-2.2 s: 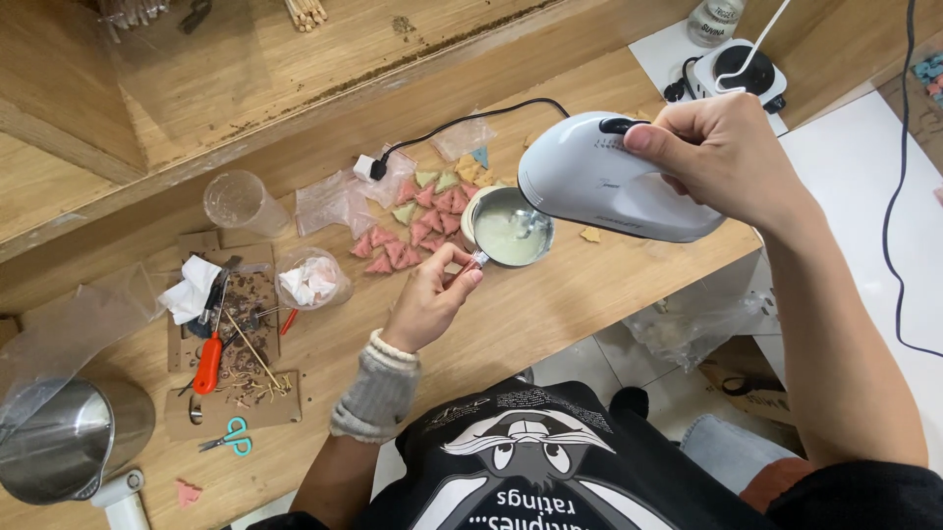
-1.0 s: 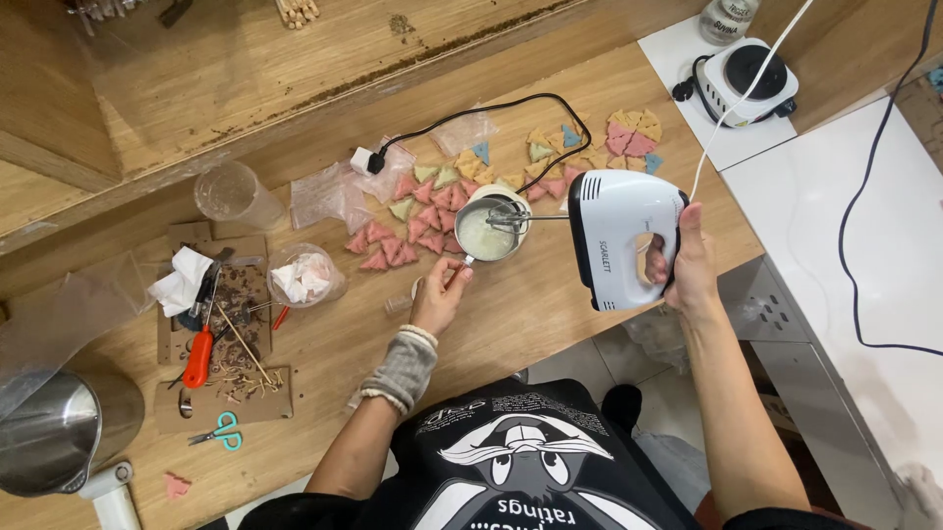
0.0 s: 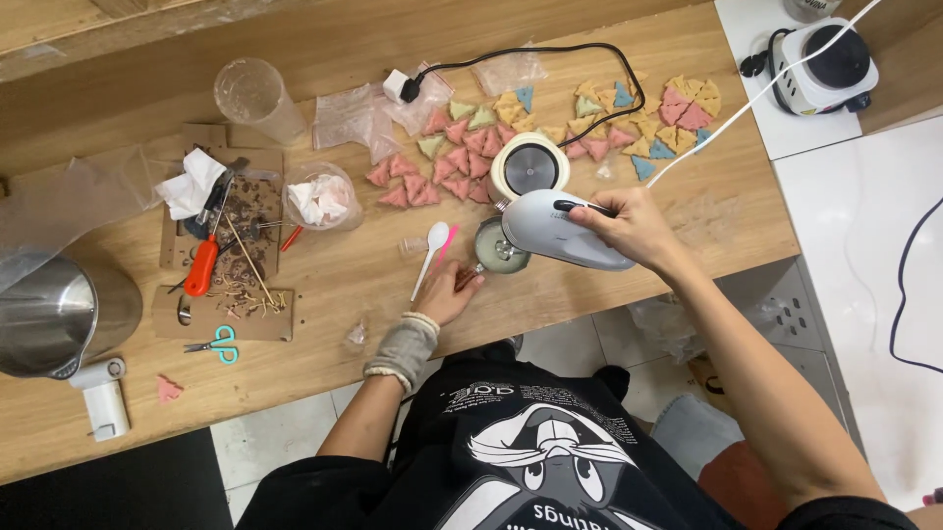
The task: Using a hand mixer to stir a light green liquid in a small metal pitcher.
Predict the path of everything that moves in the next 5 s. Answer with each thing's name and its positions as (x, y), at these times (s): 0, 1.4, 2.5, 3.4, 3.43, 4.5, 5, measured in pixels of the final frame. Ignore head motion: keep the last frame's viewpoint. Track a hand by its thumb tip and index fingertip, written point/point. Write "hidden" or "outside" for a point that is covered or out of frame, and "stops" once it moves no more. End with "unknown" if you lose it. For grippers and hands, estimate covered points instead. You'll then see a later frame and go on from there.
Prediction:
white electric hand mixer: (567, 231) (572, 231) (699, 199) (682, 178) (680, 178) (680, 185) (669, 191)
small metal pitcher with wooden handle: (501, 247) (503, 252) (544, 196) (556, 205) (556, 205) (562, 212) (563, 211)
left hand: (480, 279)/(464, 273) (480, 290)/(469, 302) (504, 253)/(489, 261) (514, 256)/(497, 258) (515, 257)/(498, 259) (516, 262)/(497, 267) (516, 261)/(496, 270)
right hand: (572, 214)/(588, 228) (582, 204)/(592, 234) (813, 161)/(765, 208) (730, 134)/(728, 173) (727, 135)/(724, 171) (698, 140)/(697, 168) (686, 142)/(694, 178)

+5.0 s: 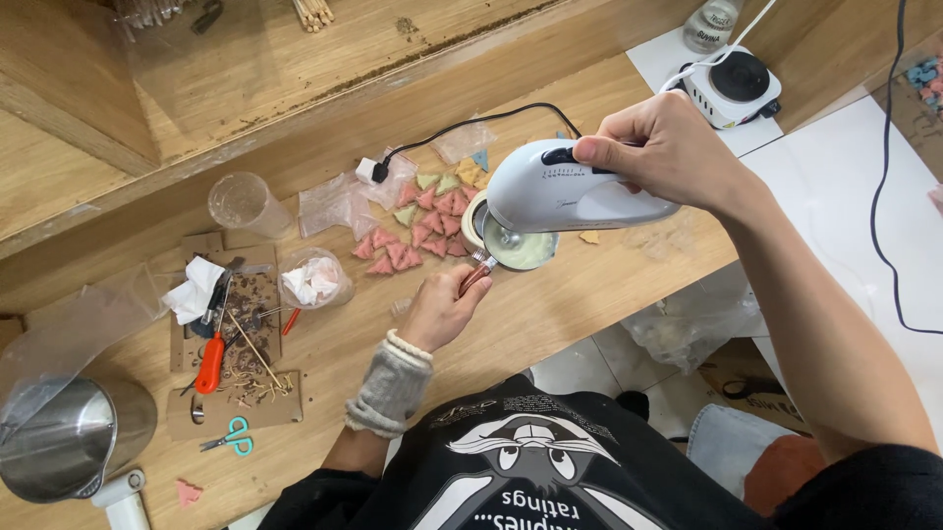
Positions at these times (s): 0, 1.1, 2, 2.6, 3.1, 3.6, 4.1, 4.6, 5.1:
white electric hand mixer: (578, 188) (577, 190) (600, 176) (574, 186) (580, 174) (593, 187) (577, 194) (571, 183) (575, 172)
right hand: (575, 149)/(596, 177) (572, 151)/(598, 183) (596, 133)/(626, 170) (564, 141)/(594, 177) (572, 133)/(596, 165) (588, 142)/(623, 180) (572, 151)/(590, 180) (564, 191)/(584, 170) (565, 178)/(589, 158)

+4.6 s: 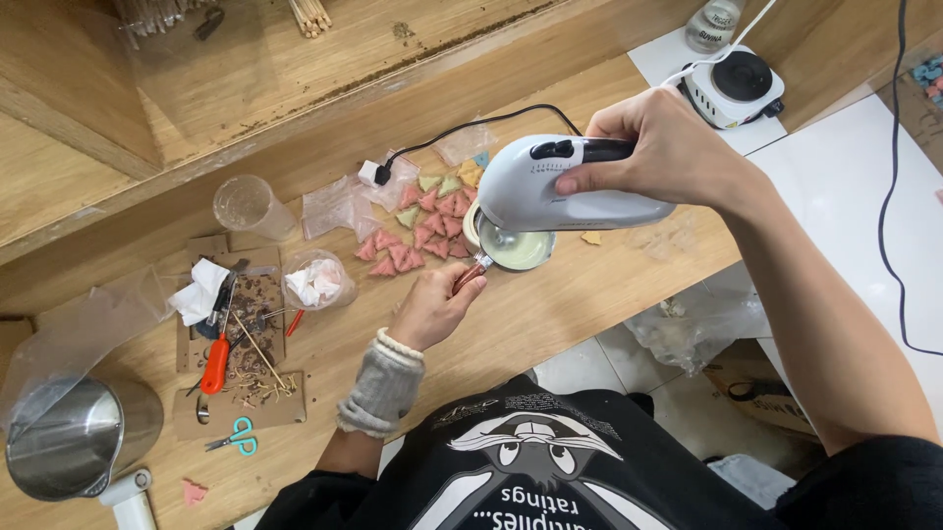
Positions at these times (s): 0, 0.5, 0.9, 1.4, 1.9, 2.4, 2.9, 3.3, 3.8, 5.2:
white electric hand mixer: (570, 185) (574, 175) (588, 186) (580, 191) (572, 176) (570, 178) (579, 182) (574, 175) (599, 183) (614, 193)
small metal pitcher with wooden handle: (516, 234) (512, 232) (513, 232) (513, 234) (517, 233) (515, 233) (513, 233) (516, 233) (519, 234) (534, 240)
right hand: (562, 193)/(583, 173) (563, 181)/(588, 161) (577, 189)/(603, 173) (570, 196)/(593, 179) (559, 182)/(584, 164) (557, 184)/(582, 166) (568, 187)/(594, 170) (563, 182)/(587, 159) (592, 188)/(610, 166) (602, 200)/(623, 180)

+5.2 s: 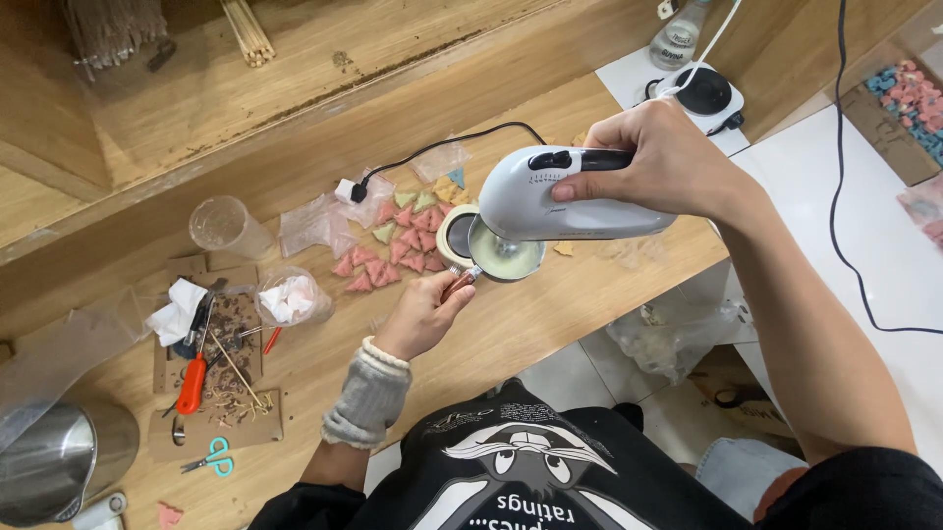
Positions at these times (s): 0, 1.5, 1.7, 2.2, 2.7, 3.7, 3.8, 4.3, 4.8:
white electric hand mixer: (573, 194) (565, 209) (571, 199) (557, 207) (560, 203) (571, 196) stops
right hand: (560, 202)/(581, 182) (551, 214)/(578, 197) (557, 204)/(581, 185) (544, 215)/(570, 200) (547, 211)/(571, 192) (557, 200)/(582, 183) stops

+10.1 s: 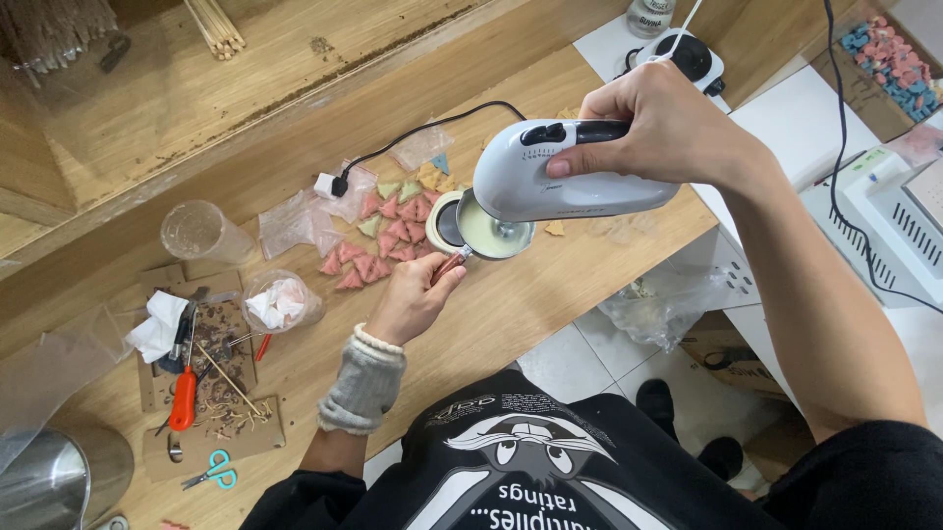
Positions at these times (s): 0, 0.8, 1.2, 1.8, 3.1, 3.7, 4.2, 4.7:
right hand: (557, 179)/(587, 162) (539, 185)/(573, 168) (537, 184)/(570, 165) (549, 179)/(576, 161) (542, 180)/(564, 162) (541, 181)/(570, 166) (546, 179)/(576, 166) (552, 175)/(568, 153)

